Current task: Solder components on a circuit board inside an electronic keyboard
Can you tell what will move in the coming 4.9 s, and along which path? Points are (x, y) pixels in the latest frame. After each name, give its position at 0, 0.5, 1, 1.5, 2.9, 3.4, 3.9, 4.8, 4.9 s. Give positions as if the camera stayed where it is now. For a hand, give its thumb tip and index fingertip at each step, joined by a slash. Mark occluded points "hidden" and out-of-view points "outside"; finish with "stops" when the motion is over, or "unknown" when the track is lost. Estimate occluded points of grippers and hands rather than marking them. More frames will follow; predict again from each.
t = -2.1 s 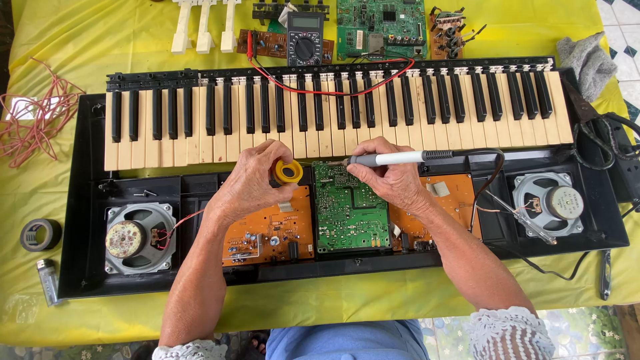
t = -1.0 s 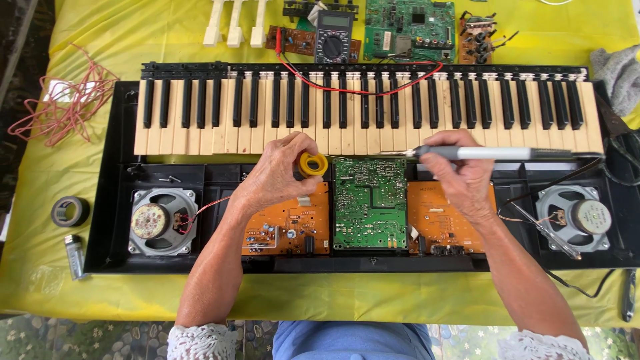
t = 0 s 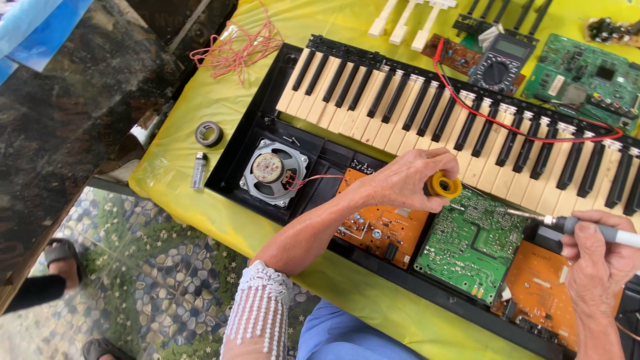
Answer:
white and gray soldering iron: (605, 233) (579, 233) (565, 237) (565, 236) (562, 229) (566, 230) (571, 232) (636, 208) outside
left hand: (441, 198)/(448, 179) (444, 198)/(449, 180) (441, 196)/(449, 178) (442, 195)/(447, 176) (444, 200)/(449, 180) (441, 202)/(447, 182) (440, 205)/(448, 186) (443, 213)/(455, 196) (442, 213)/(455, 195)
right hand: (587, 219)/(584, 217) (571, 224)/(570, 218) (555, 229)/(553, 223) (578, 228)/(558, 226) (555, 222)/(553, 204) (560, 224)/(548, 216) (561, 225)/(547, 221) (574, 205)/(599, 191) (590, 195)/(620, 183)

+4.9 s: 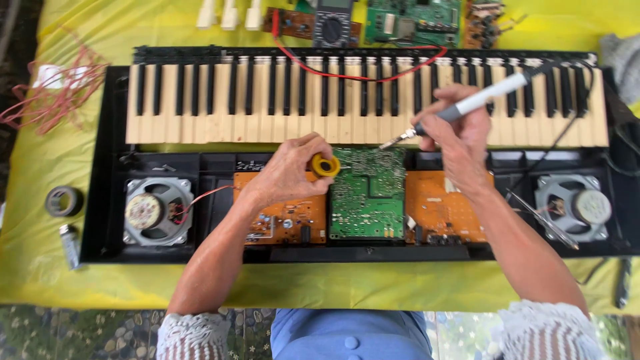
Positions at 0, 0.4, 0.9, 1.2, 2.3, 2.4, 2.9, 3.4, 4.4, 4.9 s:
white and gray soldering iron: (464, 106) (451, 117) (438, 131) (438, 133) (439, 133) (439, 133) (439, 136) (455, 141) (465, 215) (450, 209)
right hand: (424, 116)/(441, 96) (418, 123)/(431, 106) (401, 140)/(415, 120) (399, 140)/(412, 122) (408, 137)/(420, 120) (408, 137)/(420, 120) (408, 140)/(421, 122) (420, 141)/(435, 126) (440, 207)/(448, 195) (430, 203)/(434, 192)

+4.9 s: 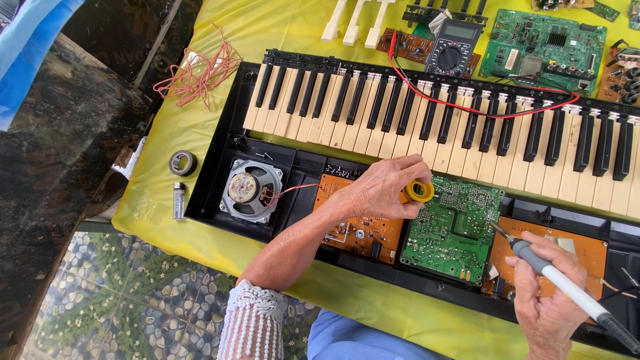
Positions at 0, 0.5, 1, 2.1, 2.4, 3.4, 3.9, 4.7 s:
yellow solder wire spool: (418, 190) (418, 191) (419, 192) (419, 192) (420, 191) (419, 190) (427, 203) (418, 216)
white and gray soldering iron: (551, 273) (561, 271) (570, 272) (568, 296) (566, 291) outside (616, 303) (512, 275)
left hand: (414, 203)/(424, 184) (416, 204)/(423, 188) (416, 206)/(424, 189) (417, 204)/(423, 188) (417, 203)/(424, 189) (419, 201)/(427, 186) (428, 215)/(437, 199) (422, 228)/(422, 208)
right hand: (526, 259)/(535, 249) (535, 258)/(553, 251) (542, 258)/(558, 250) (545, 270)/(541, 277) (584, 282)/(570, 294) (592, 275)/(625, 273) (561, 263)/(589, 265) (481, 253)/(494, 243)

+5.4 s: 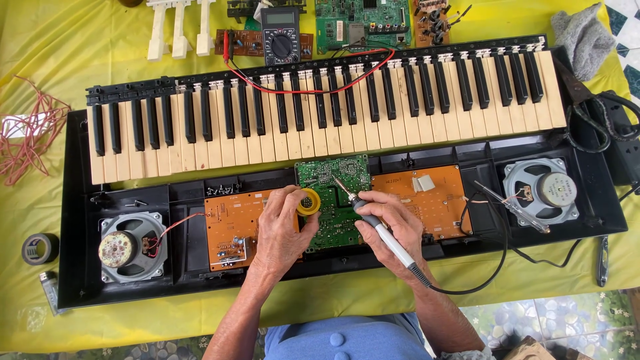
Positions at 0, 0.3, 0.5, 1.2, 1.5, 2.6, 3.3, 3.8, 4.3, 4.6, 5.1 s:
white and gray soldering iron: (382, 231) (382, 231) (382, 231) (380, 233) (377, 234) (375, 233) (377, 235) (377, 235) (381, 235) (374, 237) (367, 238)
right hand: (360, 219)/(360, 212) (360, 220)/(361, 213) (360, 219)/(360, 212) (357, 221)/(358, 213) (354, 224)/(355, 214) (351, 224)/(352, 215) (354, 223)/(354, 213) (352, 224)/(353, 213) (356, 225)/(361, 212) (350, 227)/(352, 213) (345, 231)/(347, 217)

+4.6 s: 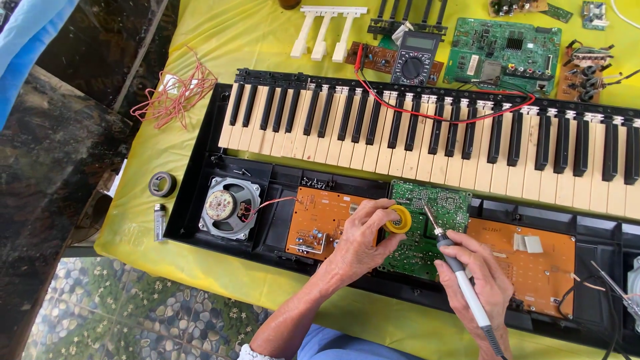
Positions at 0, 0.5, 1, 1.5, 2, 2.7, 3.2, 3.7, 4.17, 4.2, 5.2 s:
yellow solder wire spool: (396, 219) (392, 216) (392, 216) (391, 218) (391, 218) (389, 217) (389, 216) (388, 216) stops
left hand: (404, 233)/(397, 217) (398, 232)/(394, 211) (400, 231)/(394, 210) (400, 232)/(394, 212) (399, 232)/(393, 214) (399, 231)/(392, 212) (398, 230)/(392, 212) (397, 230)/(390, 212) (394, 229)/(389, 212) stops

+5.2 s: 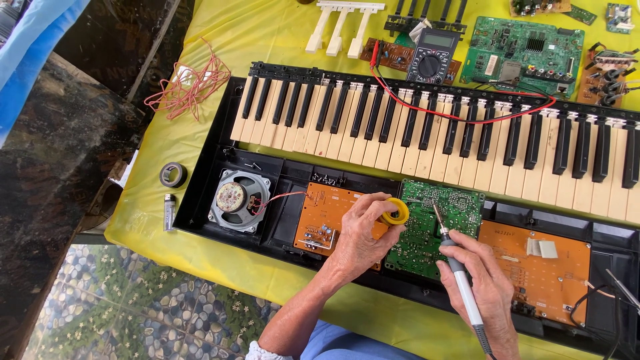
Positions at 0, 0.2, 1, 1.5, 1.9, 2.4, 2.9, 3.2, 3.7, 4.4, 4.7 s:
yellow solder wire spool: (393, 212) (393, 211) (392, 210) (393, 211) (399, 212) (402, 213) (403, 210) (404, 213) (406, 218) (401, 216) (400, 219)
white and gray soldering iron: (462, 279) (462, 279) (462, 280) (461, 279) (470, 283) (467, 282) (491, 292) (489, 290) (488, 288) (469, 284) (475, 286)
left hand: (401, 225)/(397, 209) (401, 223)/(397, 207) (400, 220)/(394, 206) (401, 222)/(395, 208) (404, 225)/(401, 210) (409, 226)/(405, 210) (409, 222)/(403, 208) (411, 226)/(407, 214) (413, 230)/(409, 219) (408, 228)/(402, 215) (408, 231)/(400, 219)
right hand: (439, 262)/(443, 249) (439, 263)/(444, 249) (440, 261)/(443, 248) (438, 262)/(443, 248) (449, 264)/(452, 252) (444, 266)/(448, 253) (467, 264)/(473, 253) (464, 269)/(468, 258) (465, 267)/(465, 255) (448, 267)/(449, 255) (453, 268)/(459, 255)

